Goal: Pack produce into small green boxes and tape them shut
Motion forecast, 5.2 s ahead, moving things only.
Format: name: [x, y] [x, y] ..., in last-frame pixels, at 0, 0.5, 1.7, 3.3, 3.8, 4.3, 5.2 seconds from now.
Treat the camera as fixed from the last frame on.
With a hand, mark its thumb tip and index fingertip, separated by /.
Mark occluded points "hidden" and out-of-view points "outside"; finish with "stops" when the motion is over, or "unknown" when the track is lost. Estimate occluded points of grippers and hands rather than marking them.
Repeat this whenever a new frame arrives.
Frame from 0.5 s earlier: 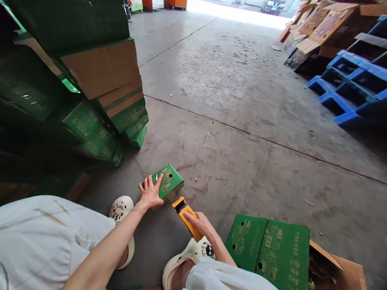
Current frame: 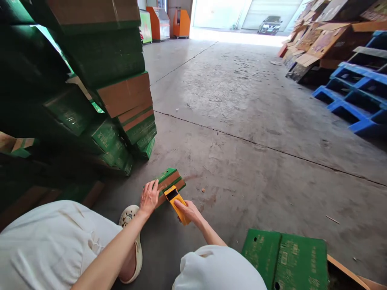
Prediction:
yellow tape dispenser: [177, 204] [177, 203] hidden hidden hidden [174, 254] [179, 251]
small green cardboard box: [167, 186] [166, 183] [176, 193] [176, 186] [177, 202] stops
left hand: [158, 193]/[158, 180] [159, 200]/[156, 175] [170, 203]/[165, 185] [166, 200]/[166, 175] [162, 216]/[169, 187] [162, 217]/[167, 187] [165, 218]/[169, 192]

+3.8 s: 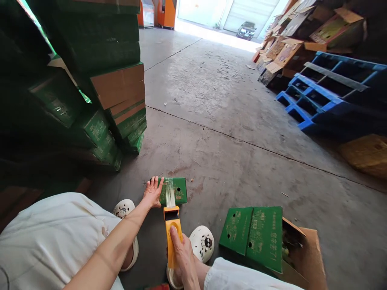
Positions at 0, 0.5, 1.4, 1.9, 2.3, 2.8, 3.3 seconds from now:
yellow tape dispenser: hidden [170, 236] [175, 232] [184, 224] [192, 217] [183, 208] [177, 203]
small green cardboard box: [171, 191] [170, 190] [169, 190] [167, 190] [168, 180] [165, 167] [152, 164]
left hand: [158, 205]/[162, 178] [157, 205]/[161, 179] [160, 206]/[162, 182] [168, 204]/[173, 180] [170, 183]/[171, 170] [166, 178]/[169, 158] [154, 173]/[154, 151]

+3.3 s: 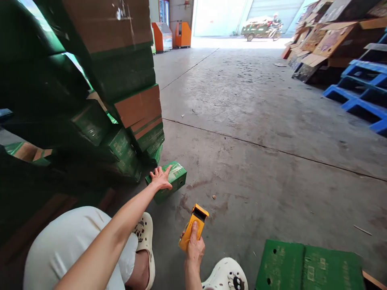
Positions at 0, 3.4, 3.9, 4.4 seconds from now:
yellow tape dispenser: [194, 226] hidden hidden [243, 253]
small green cardboard box: [339, 273] hidden [194, 264] [201, 231]

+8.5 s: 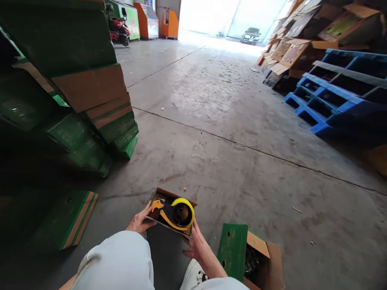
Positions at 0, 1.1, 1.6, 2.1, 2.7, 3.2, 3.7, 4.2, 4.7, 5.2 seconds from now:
yellow tape dispenser: [174, 213] hidden [205, 206] [209, 200] [206, 197] [209, 197] [202, 179] [200, 206] [180, 210] [186, 208]
small green cardboard box: [171, 217] [175, 214] [177, 208] [182, 201] [181, 202] [181, 201] [181, 202] [177, 221] [172, 216] [175, 218]
left hand: [155, 222]/[157, 206] [158, 222]/[160, 208] [162, 209]/[163, 202] [167, 203]/[168, 201] [168, 203]/[166, 202] [169, 195]/[161, 185] [169, 196]/[165, 184] [170, 202]/[170, 192] [169, 198]/[169, 190] [163, 224]/[183, 204]

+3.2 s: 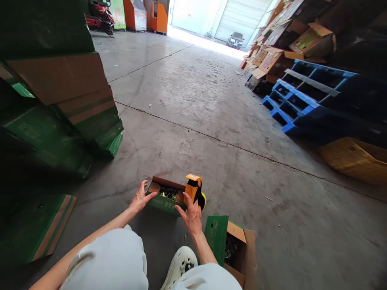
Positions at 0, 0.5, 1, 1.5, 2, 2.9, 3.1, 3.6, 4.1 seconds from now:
yellow tape dispenser: [194, 192] [189, 174] [186, 200] [167, 205] [173, 203] [181, 205] [187, 201] [195, 222] [192, 214]
small green cardboard box: [167, 197] [168, 198] [163, 217] [159, 212] [161, 213] [162, 215] stops
left hand: [155, 192]/[147, 182] [156, 193]/[152, 181] [156, 198]/[157, 189] [155, 195]/[156, 187] [150, 221]/[170, 200] [156, 232]/[167, 203] [161, 231]/[169, 205] [158, 231]/[169, 206] [161, 236]/[177, 210]
right hand: [179, 205]/[185, 194] [186, 189]/[179, 185] [175, 216]/[174, 205] [152, 233]/[160, 217] [157, 226]/[163, 210] [171, 220]/[170, 212] [176, 216]/[176, 207] [181, 228]/[187, 220] [179, 223]/[181, 215]

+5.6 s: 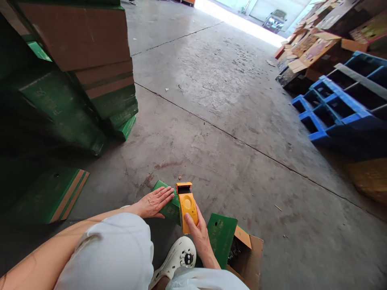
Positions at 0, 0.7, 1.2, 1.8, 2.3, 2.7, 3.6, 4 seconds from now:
yellow tape dispenser: [187, 207] [184, 211] [174, 209] [179, 208] [173, 203] [172, 204] [170, 205] [168, 204]
small green cardboard box: [167, 202] [166, 201] [168, 195] [158, 197] stops
left hand: [163, 218]/[174, 196] [167, 218]/[175, 194] [167, 215]/[175, 194] [162, 194]/[168, 197] [164, 188]/[160, 192] [152, 179]/[150, 183] [145, 178]/[143, 182] [150, 183]/[149, 186]
right hand: [187, 213]/[190, 199] [184, 203]/[181, 198] [176, 207]/[173, 196] [179, 206]/[176, 198] [172, 199]/[170, 193] [172, 201]/[171, 193] [168, 199]/[169, 196] [167, 198]/[169, 198]

